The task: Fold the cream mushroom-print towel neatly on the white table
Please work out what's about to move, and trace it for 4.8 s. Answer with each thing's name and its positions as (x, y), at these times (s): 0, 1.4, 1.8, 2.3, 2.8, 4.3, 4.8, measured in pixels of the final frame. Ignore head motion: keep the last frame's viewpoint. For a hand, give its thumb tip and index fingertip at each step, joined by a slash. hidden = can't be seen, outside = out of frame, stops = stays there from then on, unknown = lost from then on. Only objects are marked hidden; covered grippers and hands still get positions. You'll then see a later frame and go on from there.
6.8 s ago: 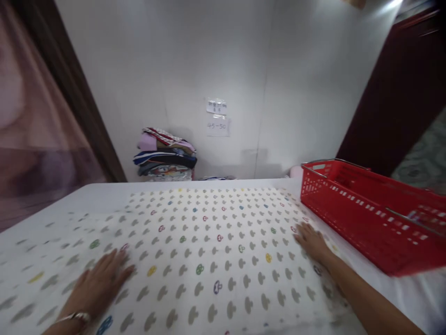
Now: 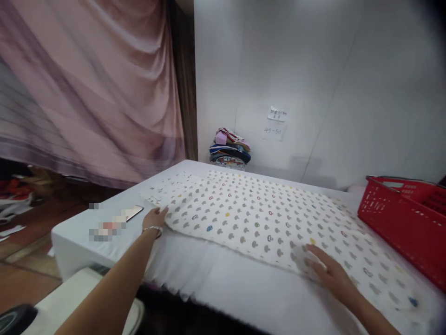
cream mushroom-print towel: (265, 214) (268, 220) (269, 216) (272, 216) (270, 216) (252, 203) (253, 203)
right hand: (314, 257)/(307, 246) (236, 246)/(230, 243) (229, 249)/(224, 249) (222, 247)/(218, 243) (222, 247)/(218, 246) (289, 263)/(286, 261) unknown

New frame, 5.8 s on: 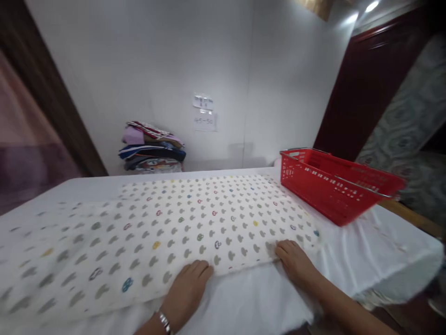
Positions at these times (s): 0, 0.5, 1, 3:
cream mushroom-print towel: (190, 221) (206, 225) stops
left hand: (201, 277)/(214, 277) (215, 291)/(218, 287) (178, 298)/(182, 295) outside

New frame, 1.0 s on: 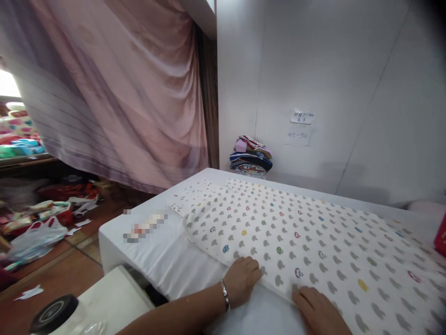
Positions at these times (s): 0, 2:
left hand: (255, 282)/(259, 284) (180, 216)/(179, 222)
right hand: (308, 313)/(290, 300) (247, 287)/(240, 278)

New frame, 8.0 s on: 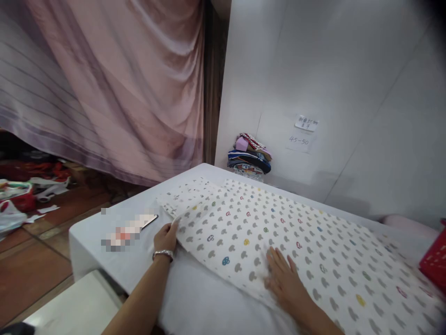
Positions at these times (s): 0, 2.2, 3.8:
cream mushroom-print towel: (293, 244) (292, 250) (301, 255)
left hand: (177, 222)/(178, 226) (201, 256)/(203, 254) (198, 248)/(196, 251)
right hand: (269, 277)/(266, 255) (225, 274)/(222, 275) (241, 281)/(231, 273)

